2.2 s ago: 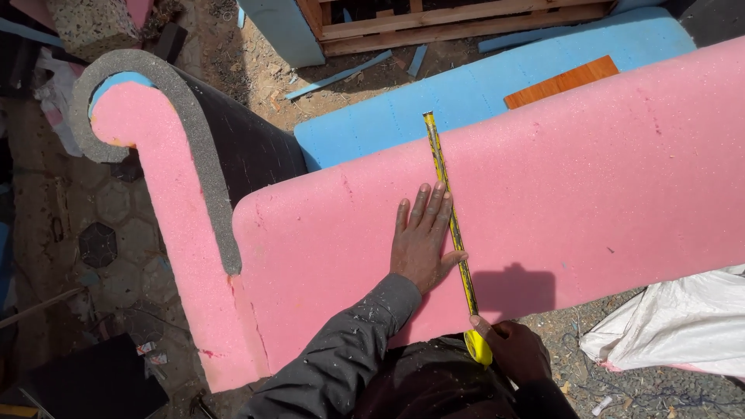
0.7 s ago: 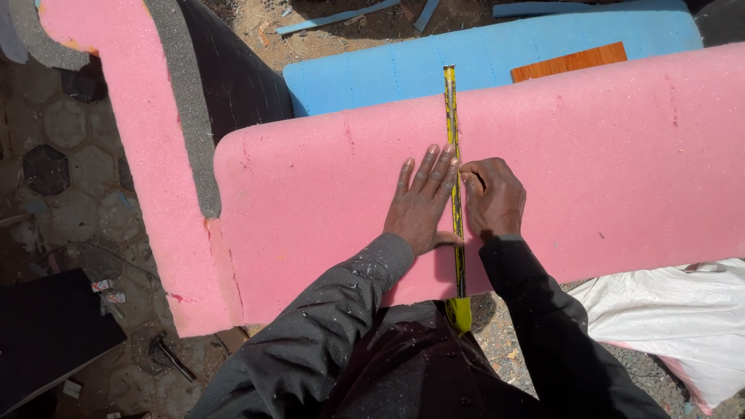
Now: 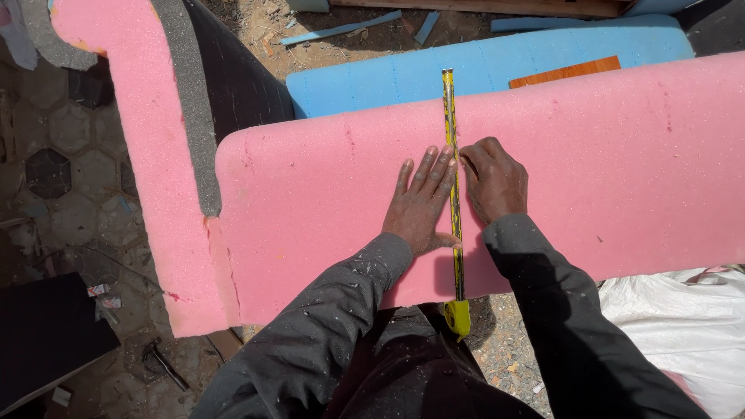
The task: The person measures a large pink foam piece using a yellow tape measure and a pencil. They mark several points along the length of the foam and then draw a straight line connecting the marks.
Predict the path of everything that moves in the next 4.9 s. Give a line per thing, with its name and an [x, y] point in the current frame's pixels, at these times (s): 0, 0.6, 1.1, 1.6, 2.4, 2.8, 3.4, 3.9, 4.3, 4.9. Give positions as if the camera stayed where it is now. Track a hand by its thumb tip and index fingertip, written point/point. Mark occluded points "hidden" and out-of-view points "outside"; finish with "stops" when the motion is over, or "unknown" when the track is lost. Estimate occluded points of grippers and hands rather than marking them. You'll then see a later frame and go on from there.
yellow tape measure: [455, 212] [455, 213] [455, 211] [455, 211] [455, 211] [453, 211] [456, 222] [454, 193] [452, 183] [451, 183]
small thin pencil: [461, 157] [458, 149] [457, 135] [458, 137] [463, 233] hidden hidden hidden [454, 103] [445, 89]
left hand: [462, 248]/[456, 162] [462, 248]/[455, 164] [462, 250]/[456, 163] [462, 249]/[456, 163] [461, 249]/[456, 164] [459, 250]/[454, 165] [461, 211]/[455, 135] [462, 206]/[460, 126] [463, 213]/[459, 118] [463, 213]/[453, 115]
right hand: [463, 161]/[461, 153] [458, 157]/[457, 150] [463, 139]/[457, 134] [460, 137]/[460, 138] [464, 234]/[463, 230] [470, 296]/[469, 291] [482, 289]/[477, 294] [475, 101]/[469, 108] [460, 98]/[455, 99] [449, 84]/[447, 91]

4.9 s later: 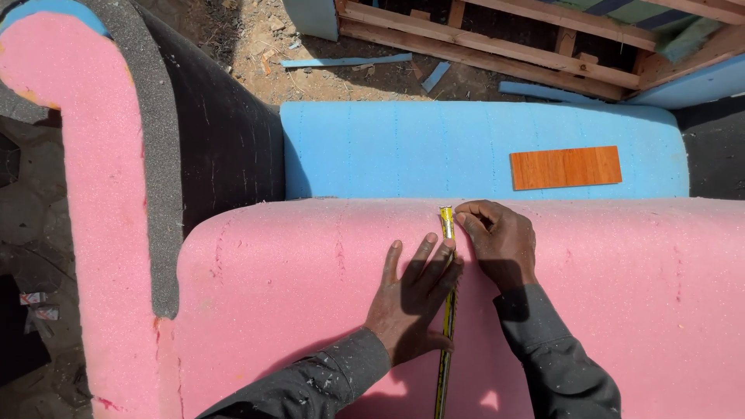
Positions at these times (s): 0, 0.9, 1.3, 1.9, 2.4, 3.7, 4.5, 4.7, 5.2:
yellow tape measure: [448, 326] [421, 335] [421, 337] [422, 346] [419, 347] [426, 360] outside outside outside
small thin pencil: [455, 214] [459, 215] [448, 215] [453, 214] [456, 268] hidden hidden hidden hidden
left hand: [456, 352]/[462, 257] [419, 270]/[423, 256] [419, 271]/[423, 257] [420, 268]/[424, 254] [417, 266]/[421, 254] [418, 281]/[424, 268] outside outside outside
right hand: [462, 212]/[457, 214] [465, 214]/[459, 212] [456, 211]/[451, 213] [462, 213]/[458, 214] [464, 271]/[460, 267] outside outside outside outside

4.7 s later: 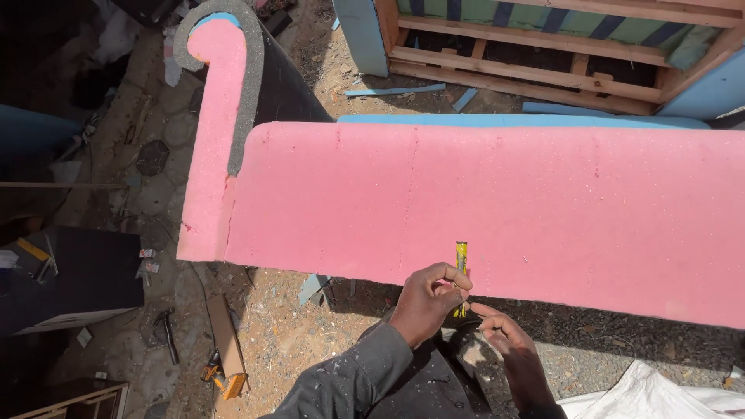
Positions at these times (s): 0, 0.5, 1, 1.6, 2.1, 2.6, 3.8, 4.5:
yellow tape measure: [461, 283] [532, 263] [497, 241] [490, 229] [488, 217] [486, 214] [488, 199] [487, 194]
left hand: [467, 289]/[468, 285] [543, 248]/[549, 244] [494, 133]/[494, 126] [493, 132]/[496, 123] [501, 184]/[501, 142] [490, 253]/[495, 169] stops
right hand: [480, 334]/[473, 335] [525, 314]/[513, 310] [512, 336]/[507, 337] [485, 314]/[481, 316] [481, 305]/[476, 306] [477, 302]/[472, 303] [516, 153]/[517, 147] [500, 156]/[500, 157]

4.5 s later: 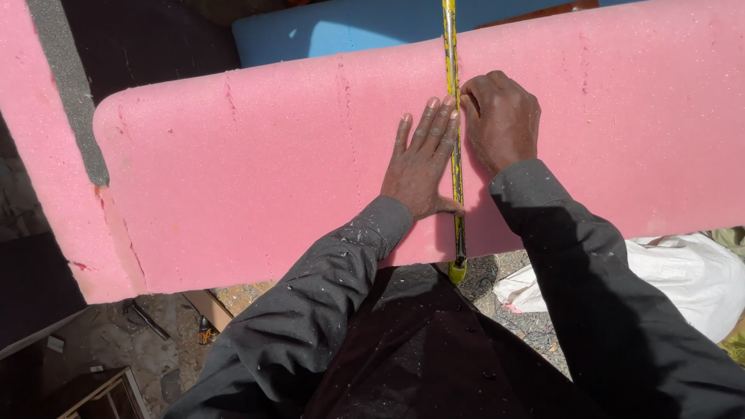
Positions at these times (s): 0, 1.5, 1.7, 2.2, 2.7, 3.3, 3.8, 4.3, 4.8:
yellow tape measure: [455, 151] [455, 171] [454, 174] [466, 167] [526, 174] [592, 165] [583, 154] [572, 158] [567, 150]
small thin pencil: [462, 94] [445, 285] [452, 285] [471, 284] [527, 295] [577, 282] [558, 279] [552, 274] [546, 268]
left hand: [465, 214]/[457, 116] [464, 219]/[455, 120] [462, 218]/[455, 121] [478, 171]/[457, 117] [537, 161]/[502, 114] [592, 123]/[577, 94] [575, 120]/[579, 72] [585, 144]/[580, 78] [579, 142]/[585, 76]
right hand: [466, 96]/[466, 98] [450, 284]/[452, 287] [445, 282]/[446, 283] [478, 288]/[476, 287] [530, 299]/[528, 297] [586, 285]/[581, 282] [567, 281]/[567, 283] [561, 273]/[552, 268] [558, 270]/[551, 265]

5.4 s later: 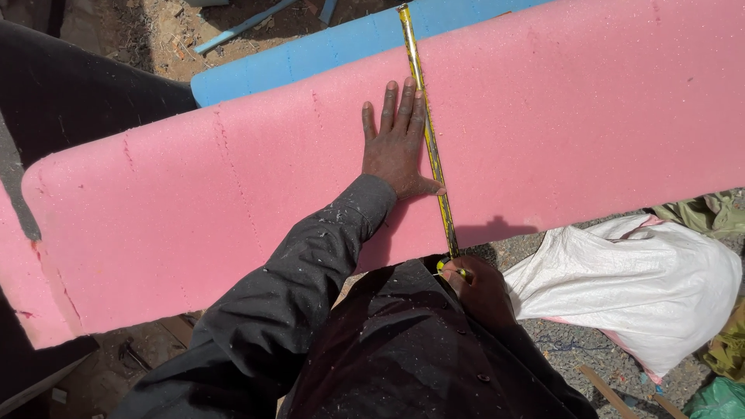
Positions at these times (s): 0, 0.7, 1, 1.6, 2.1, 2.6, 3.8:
small thin pencil: [440, 275] [441, 272] [435, 211] [422, 61] [426, 85] [446, 187] hidden
left hand: [445, 193]/[422, 95] [443, 194]/[422, 92] [443, 195]/[419, 91] [441, 190]/[420, 92] [442, 191]/[421, 92] [442, 193]/[422, 94] [442, 155]/[418, 92]
right hand: [448, 273]/[447, 266] [448, 272]/[446, 273] [477, 217]/[473, 221] [431, 57]/[431, 62] [427, 89]/[433, 87] [449, 190]/[452, 193] [446, 258]/[452, 258]

